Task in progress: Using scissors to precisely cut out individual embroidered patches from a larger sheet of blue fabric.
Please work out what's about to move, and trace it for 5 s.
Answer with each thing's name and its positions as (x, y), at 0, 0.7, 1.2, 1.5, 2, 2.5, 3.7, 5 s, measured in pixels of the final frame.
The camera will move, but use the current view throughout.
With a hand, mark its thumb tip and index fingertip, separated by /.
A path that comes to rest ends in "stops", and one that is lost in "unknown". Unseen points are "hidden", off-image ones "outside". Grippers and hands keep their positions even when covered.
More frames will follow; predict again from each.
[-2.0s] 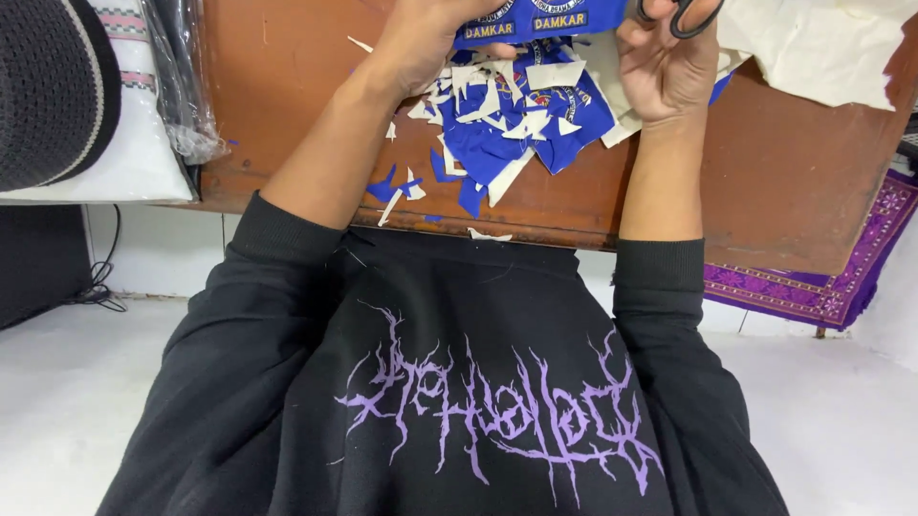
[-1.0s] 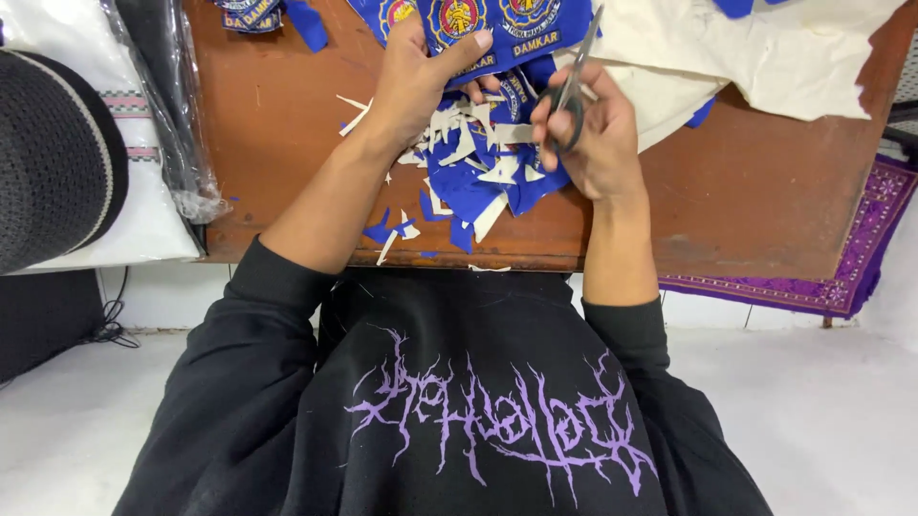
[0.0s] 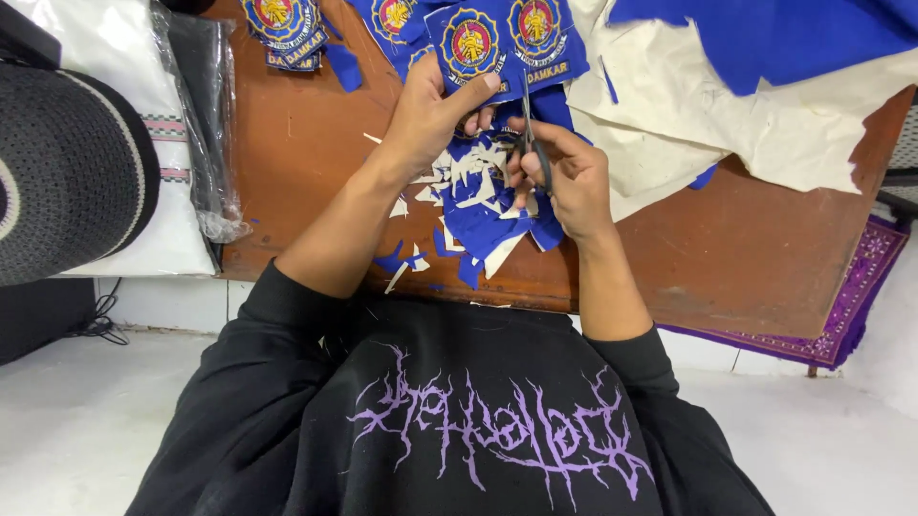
blue embroidered DAMKAR patch: (472, 50) (471, 57) (474, 48) (477, 51) (482, 57) (482, 58) (468, 61) (471, 86)
blue embroidered DAMKAR patch with jagged margin: (539, 32) (539, 39) (540, 35) (542, 39) (547, 44) (546, 48) (533, 42) (538, 53)
left hand: (499, 74)/(492, 94) (504, 81)/(484, 120) (508, 77)/(490, 129) (510, 81)/(493, 126) (512, 86)/(493, 135) (510, 88)/(483, 132) (493, 70)/(477, 37) (499, 80)/(493, 47)

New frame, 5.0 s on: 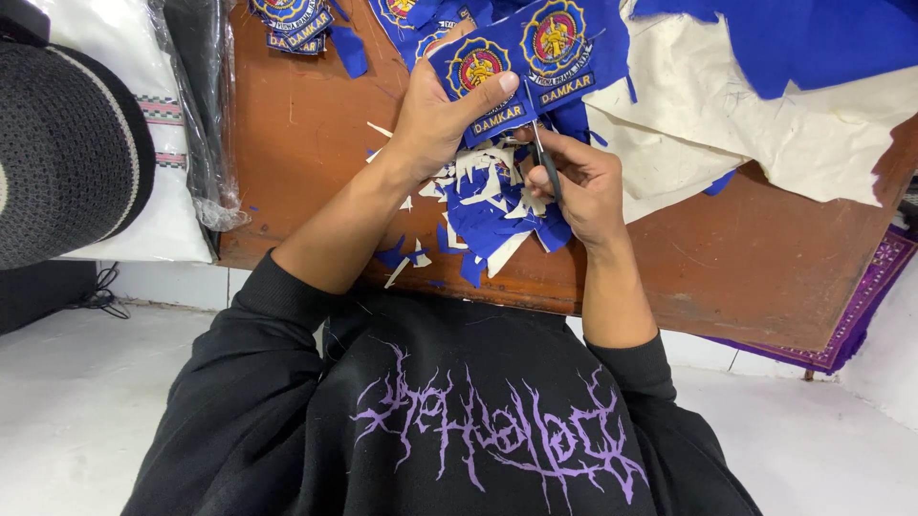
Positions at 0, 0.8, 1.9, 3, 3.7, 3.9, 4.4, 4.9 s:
blue embroidered DAMKAR patch: (482, 82) (485, 70) (492, 83) (499, 94) (489, 90) (490, 90) (491, 98) (490, 104)
blue embroidered DAMKAR patch with jagged margin: (556, 49) (556, 45) (557, 56) (568, 62) (557, 70) (557, 68) (562, 75) (559, 80)
left hand: (513, 78)/(509, 40) (516, 68)/(513, 48) (521, 81)/(517, 54) (527, 92)/(526, 70) (521, 93)/(520, 74) (520, 87)/(518, 67) (517, 82)/(513, 85) (519, 86)/(488, 105)
right hand: (529, 172)/(527, 132) (524, 167)/(533, 123) (538, 171)/(524, 129) (536, 167)/(526, 126) (528, 165)/(519, 139) (528, 163)/(523, 128) (528, 163)/(517, 149) (529, 165)/(519, 135)

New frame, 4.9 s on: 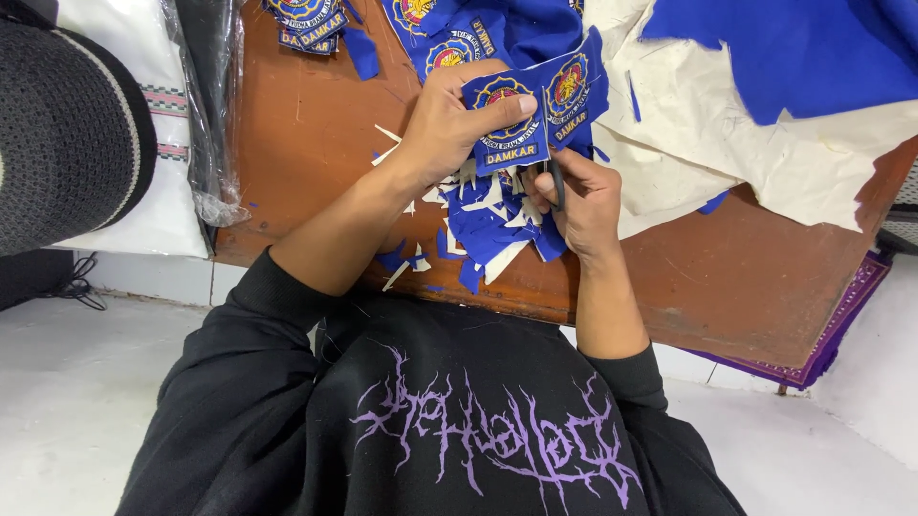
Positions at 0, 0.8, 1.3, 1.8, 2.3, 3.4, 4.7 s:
black-handled scissors: (552, 161) (550, 159) (552, 160) (551, 159) (548, 155) (550, 149) (577, 60)
blue embroidered DAMKAR patch: (505, 116) (504, 119) (508, 122) (507, 128) (504, 131) (478, 82) outside
left hand: (535, 100)/(503, 117) (528, 90)/(508, 117) (533, 96)/(502, 124) (536, 103)/(507, 130) (535, 108)/(504, 131) (491, 52)/(487, 29) (483, 19)/(479, 32)
right hand: (538, 177)/(528, 147) (536, 176)/(527, 155) (539, 176)/(530, 150) (540, 179)/(529, 151) (539, 178)/(530, 142) (534, 176)/(529, 140) (569, 93)/(562, 37)

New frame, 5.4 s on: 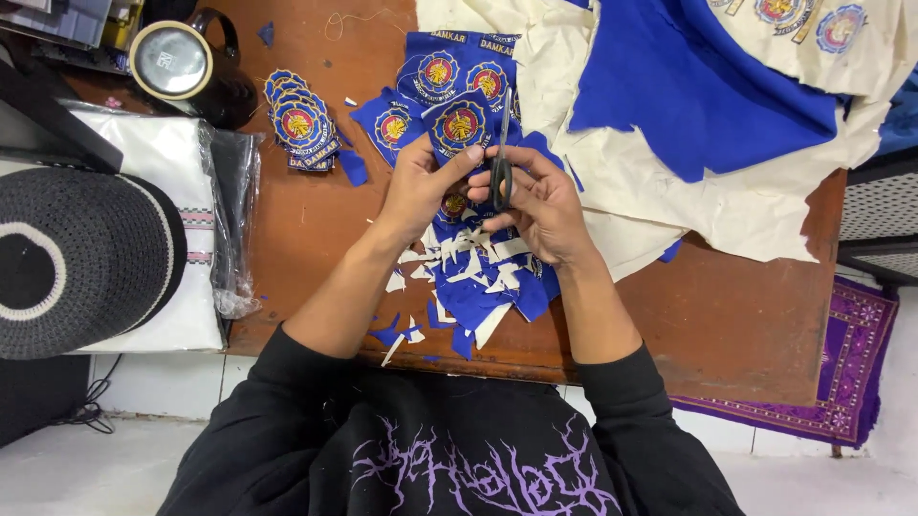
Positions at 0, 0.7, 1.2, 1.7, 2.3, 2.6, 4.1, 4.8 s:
black-handled scissors: (502, 158) (524, 166) (523, 159) (521, 162) (547, 147) (539, 153) (527, 186) (517, 183)
blue embroidered DAMKAR patch: (459, 130) (448, 118) (447, 120) (452, 107) (495, 138) (493, 152) (484, 167) (466, 174)
left hand: (476, 144)/(473, 142) (472, 139)/(462, 130) (468, 145)/(460, 129) (463, 143)/(468, 140) (499, 176)/(496, 174) (502, 187)/(503, 178) (501, 199)/(498, 200) (483, 202)/(481, 208)
right hand: (504, 184)/(494, 152) (508, 202)/(509, 154) (508, 188)/(511, 152) (520, 196)/(510, 159) (522, 168)/(546, 140) (514, 175)/(537, 149) (503, 201)/(524, 177) (493, 202)/(509, 176)

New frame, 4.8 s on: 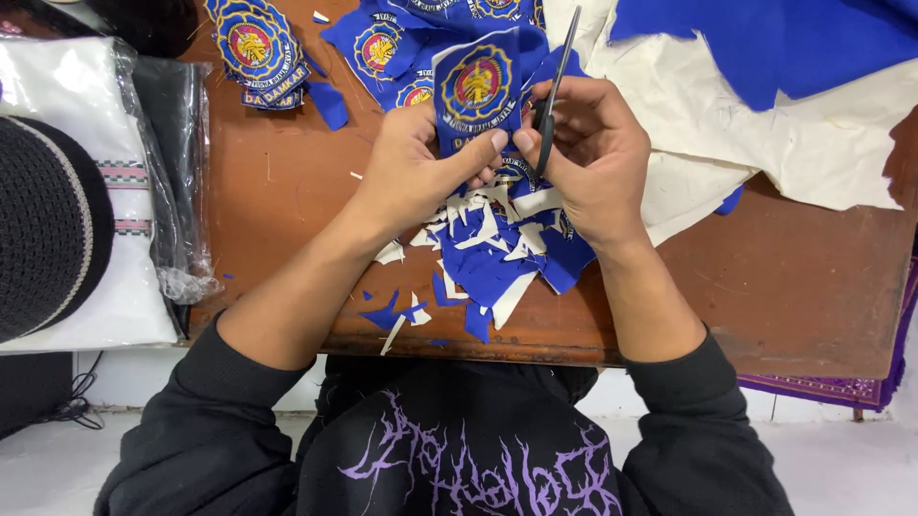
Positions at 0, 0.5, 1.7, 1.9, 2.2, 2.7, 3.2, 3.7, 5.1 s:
black-handled scissors: (551, 103) (520, 179) (524, 185) (525, 186) (521, 184) (516, 180) stops
blue embroidered DAMKAR patch: (478, 93) (425, 60) (456, 82) (456, 81) (454, 80) (449, 77) (450, 81) (449, 81) (441, 79)
left hand: (504, 134)/(500, 145) (472, 108)/(465, 124) (494, 128)/(489, 143) (490, 129)/(485, 145) (491, 125)/(474, 157) (487, 122)/(474, 164) stops
right hand: (517, 134)/(540, 95) (512, 201)/(503, 163) (534, 211)/(498, 174) (533, 215)/(497, 176) (531, 215)/(496, 182) (520, 215)/(506, 225) (524, 216)/(507, 224) (524, 213)/(503, 213) (516, 214)/(491, 177)

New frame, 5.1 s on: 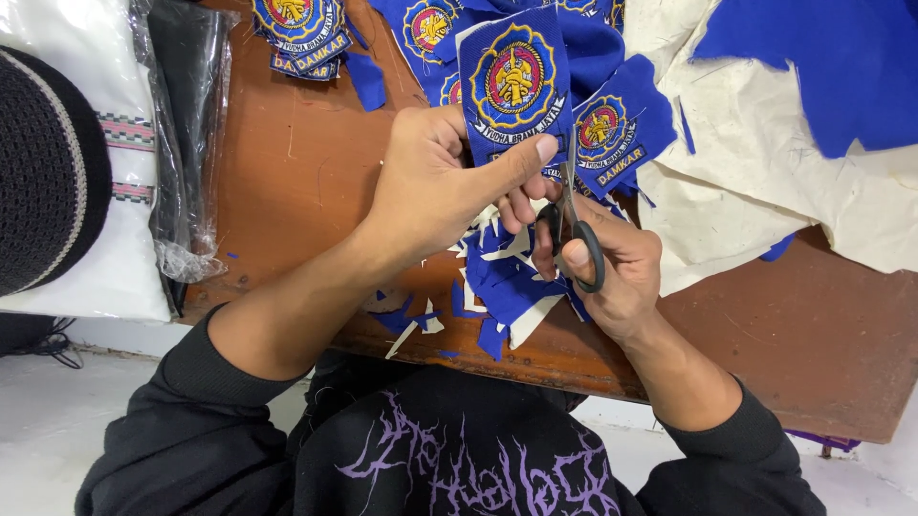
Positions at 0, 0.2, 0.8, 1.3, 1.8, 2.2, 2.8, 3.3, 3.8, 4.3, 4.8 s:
right hand: (569, 249)/(539, 196) (571, 249)/(543, 199) (563, 251)/(545, 255) (558, 252)/(537, 250) (556, 249)/(527, 210) (555, 246)/(533, 191) (558, 245)/(528, 207) (556, 246)/(528, 224) (551, 243)/(537, 181) (558, 243)/(542, 185) (564, 250)/(541, 190)

